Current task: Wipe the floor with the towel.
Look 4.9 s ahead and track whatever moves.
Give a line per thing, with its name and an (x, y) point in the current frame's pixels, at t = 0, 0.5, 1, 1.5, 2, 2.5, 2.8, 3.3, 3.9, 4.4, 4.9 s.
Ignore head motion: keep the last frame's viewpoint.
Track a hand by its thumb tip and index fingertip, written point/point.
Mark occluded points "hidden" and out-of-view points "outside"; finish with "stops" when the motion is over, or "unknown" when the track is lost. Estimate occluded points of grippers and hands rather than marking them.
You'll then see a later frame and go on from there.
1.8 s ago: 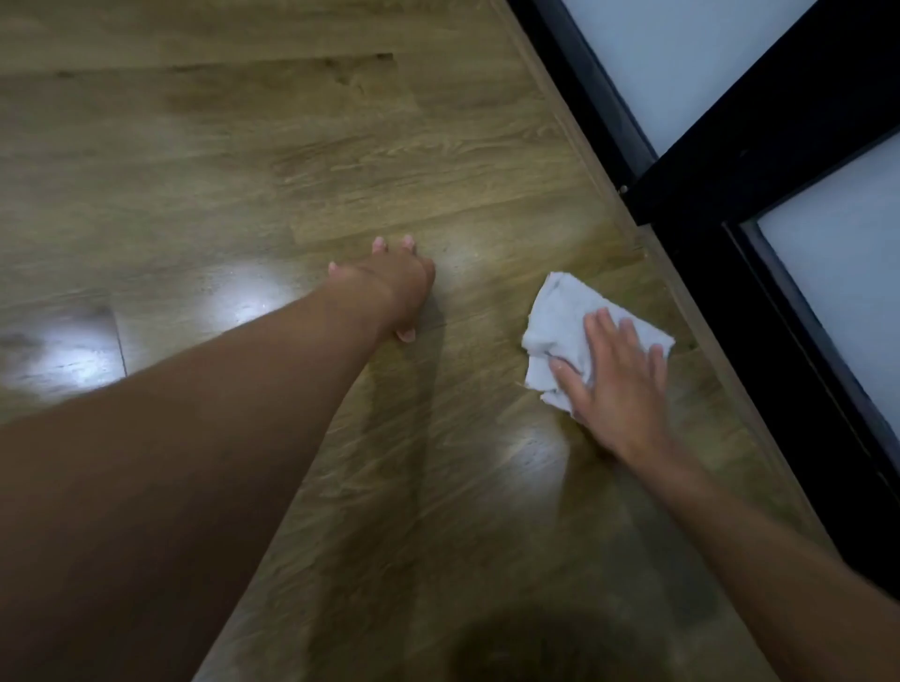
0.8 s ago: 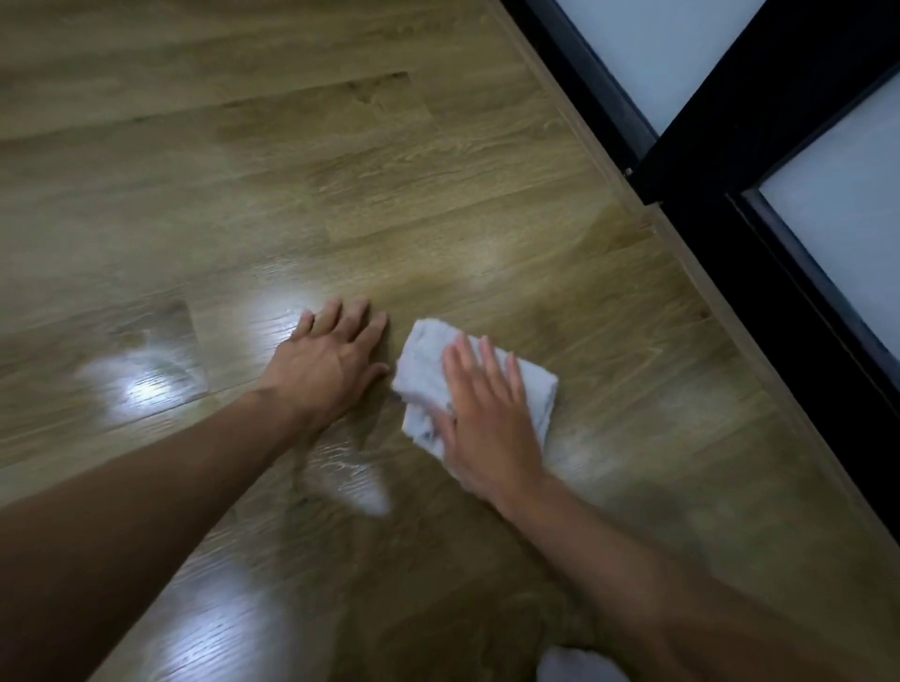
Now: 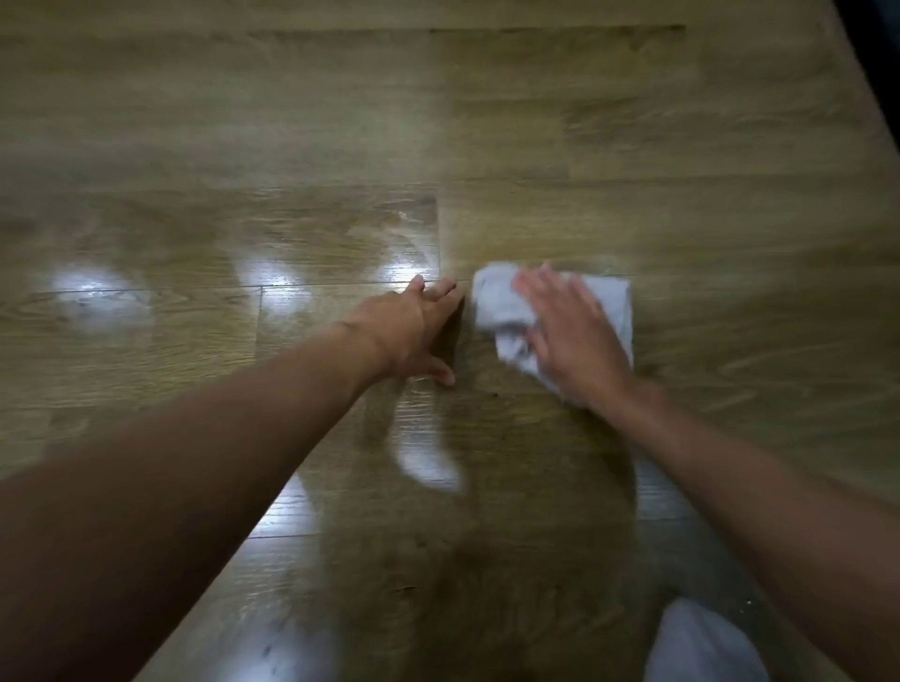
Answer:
white towel: (557, 325) (497, 368) (492, 377) (482, 423) (448, 471) (432, 534) (497, 437) (584, 465) (629, 580) (677, 574) (742, 596)
left hand: (445, 376)/(459, 286) (410, 386)/(414, 278) (412, 379)/(416, 282) (400, 364)/(419, 280) (394, 396)/(418, 285) (382, 403)/(413, 348) (406, 474)/(426, 390) (453, 549)/(503, 418) (440, 557)/(560, 471) (520, 600)/(598, 494) (557, 610)/(615, 523)
right hand: (519, 324)/(516, 280) (481, 367)/(467, 313) (475, 386)/(466, 325) (441, 420)/(459, 363) (406, 471)/(435, 411) (397, 527)/(428, 464) (457, 440)/(498, 393) (543, 477)/(579, 431) (577, 580)/(609, 528) (641, 558)/(676, 516) (692, 581)/(737, 546)

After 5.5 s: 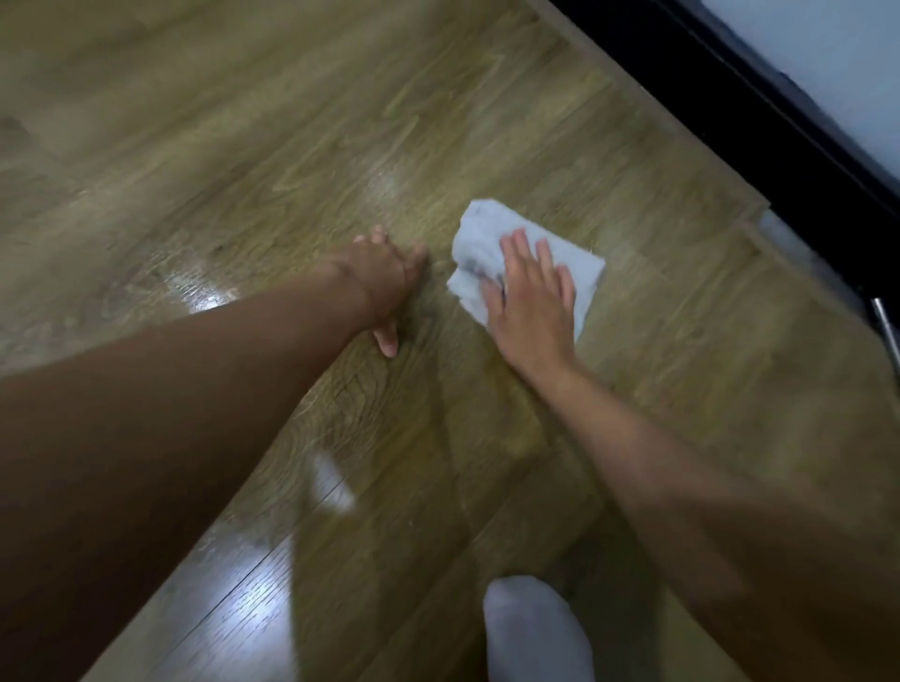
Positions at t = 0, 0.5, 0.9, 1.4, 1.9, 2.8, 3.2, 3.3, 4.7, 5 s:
white towel: (523, 273) (579, 254) (625, 242) (659, 309) (663, 324) (742, 312) (734, 357) (747, 328) (732, 354) (707, 389)
left hand: (398, 356)/(415, 240) (435, 341)/(450, 271) (524, 322)/(531, 253) (555, 333)/(598, 236) (553, 329)/(598, 231) (630, 346)/(680, 255) (610, 342)/(691, 264) (611, 347)/(691, 260) (621, 341)/(696, 268) (628, 345)/(679, 302)
right hand: (488, 291)/(509, 248) (547, 253)/(573, 221) (599, 235)/(626, 207) (633, 284)/(671, 261) (634, 322)/(663, 290) (707, 316)/(744, 297) (708, 338)/(744, 319) (719, 315)/(754, 294) (704, 350)/(741, 326) (690, 375)/(723, 347)

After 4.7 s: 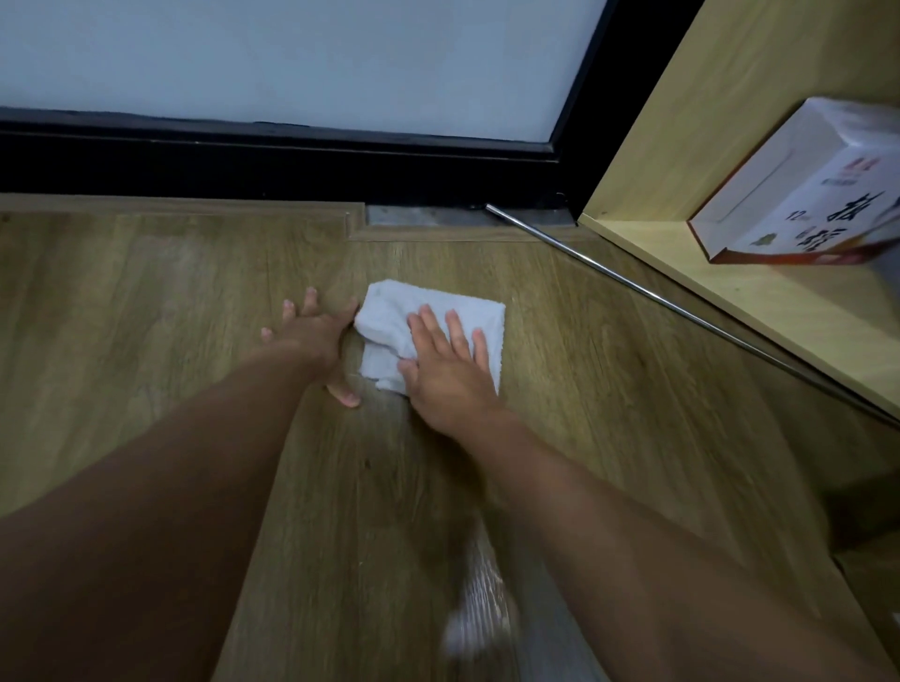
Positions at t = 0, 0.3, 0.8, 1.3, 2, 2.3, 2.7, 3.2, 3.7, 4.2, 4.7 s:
white towel: (430, 337) (439, 381) (461, 375) (462, 368) (500, 411) (497, 333) (531, 384) (612, 373) (677, 419) (711, 440) (737, 487)
left hand: (348, 409)/(352, 296) (362, 400)/(371, 327) (406, 388)/(374, 327) (412, 398)/(376, 329) (419, 387)/(398, 340) (416, 388)/(402, 335) (471, 398)/(448, 348) (527, 407)/(528, 361) (593, 415)/(587, 368) (626, 427)/(579, 357) (610, 435)/(567, 352)
right hand: (408, 355)/(417, 310) (416, 385)/(420, 338) (438, 394)/(439, 349) (436, 393)/(443, 345) (484, 437)/(486, 386) (477, 352)/(487, 311) (532, 386)/(529, 346) (603, 385)/(604, 349) (675, 419)/(681, 385) (697, 453)/(706, 413) (744, 481)/(748, 446)

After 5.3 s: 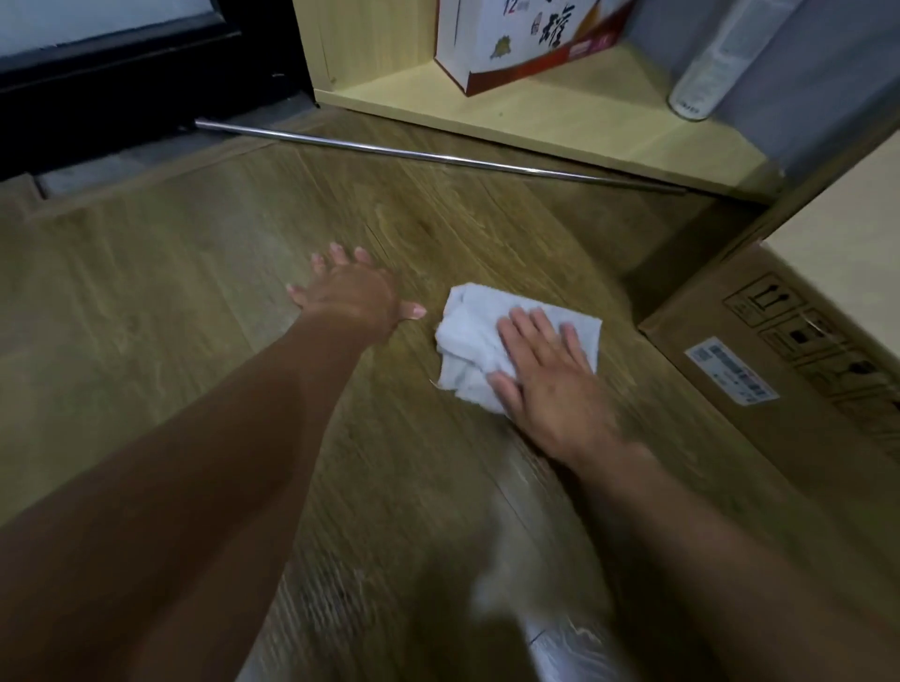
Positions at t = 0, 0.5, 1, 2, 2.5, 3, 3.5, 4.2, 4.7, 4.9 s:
white towel: (516, 349) (473, 442) (444, 465) (336, 422) (271, 458) (192, 526) (165, 611) (119, 560) (104, 564) outside
left hand: (419, 308)/(352, 242) (411, 313)/(358, 250) (327, 396)/(318, 344) (264, 520)/(221, 435) (160, 621)/(104, 533) outside/(18, 584) outside/(13, 584) outside outside outside
right hand: (497, 356)/(505, 307) (445, 471)/(449, 412) (421, 501)/(417, 438) (317, 473)/(308, 411) (238, 495)/(234, 426) (140, 585)/(134, 485) outside/(79, 589) (63, 628)/(41, 548) (36, 640)/(34, 532) outside

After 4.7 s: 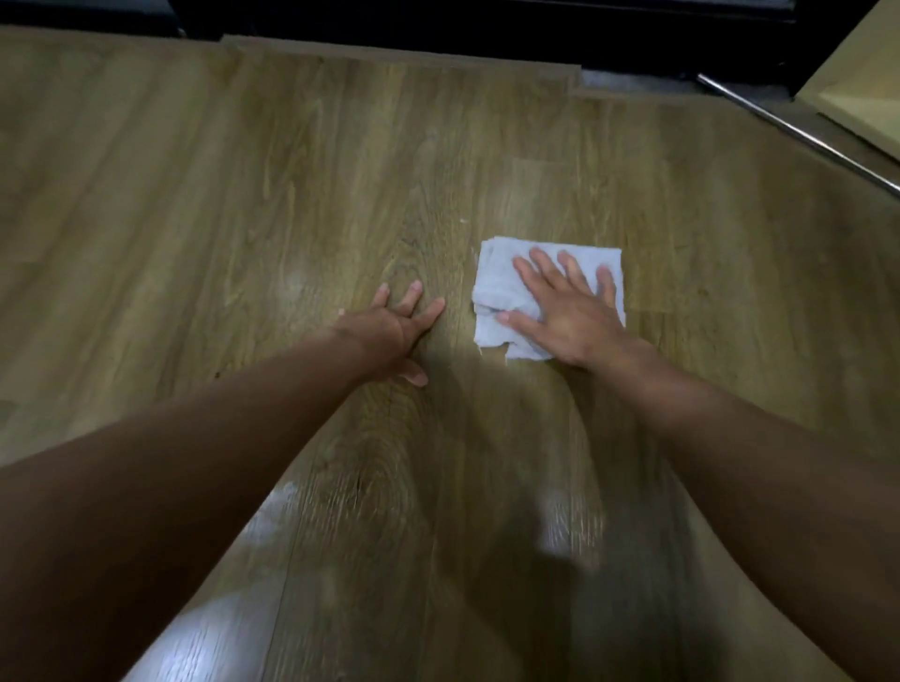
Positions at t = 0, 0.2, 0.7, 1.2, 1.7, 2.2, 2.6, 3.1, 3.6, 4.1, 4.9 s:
white towel: (548, 298) (526, 359) (502, 330) (486, 341) (463, 375) (417, 347) (375, 412) (327, 403) (262, 437) (237, 409) (237, 304)
left hand: (421, 382)/(439, 296) (423, 382)/(438, 296) (424, 378)/(407, 277) (419, 374)/(401, 284) (340, 405)/(330, 326) (351, 422)/(333, 327) (327, 428)/(303, 322) (256, 448)/(253, 323) (209, 419)/(222, 335) (194, 406)/(224, 360) (160, 317)/(169, 276)
right hand: (506, 309)/(521, 259) (485, 384)/(491, 329) (457, 361)/(468, 309) (456, 361)/(450, 310) (505, 329)/(535, 289) (380, 342)/(405, 300) (338, 420)/(362, 371) (276, 398)/(300, 354) (210, 448)/(238, 396) (183, 422)/(223, 362) (189, 294)/(210, 255)

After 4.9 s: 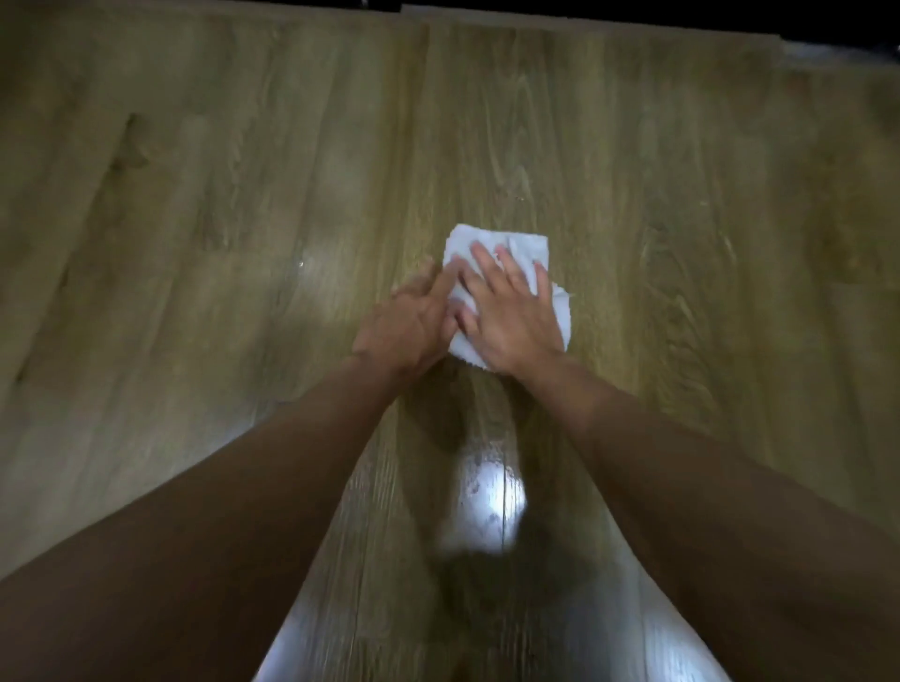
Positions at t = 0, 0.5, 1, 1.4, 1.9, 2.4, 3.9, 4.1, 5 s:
white towel: (503, 295) (464, 296) (392, 357) (322, 390) (255, 385) (210, 345) (80, 295) (19, 382) outside
left hand: (443, 312)/(436, 269) (328, 328)/(327, 283) (324, 344)/(327, 277) (252, 425)/(242, 311) (189, 405)/(182, 317) (101, 356)/(111, 314) outside outside outside
right hand: (461, 288)/(467, 246) (411, 311)/(424, 257) (333, 356)/(349, 300) (271, 396)/(293, 343) (200, 401)/(222, 346) (154, 376)/(175, 320) (10, 302)/(31, 252) outside outside

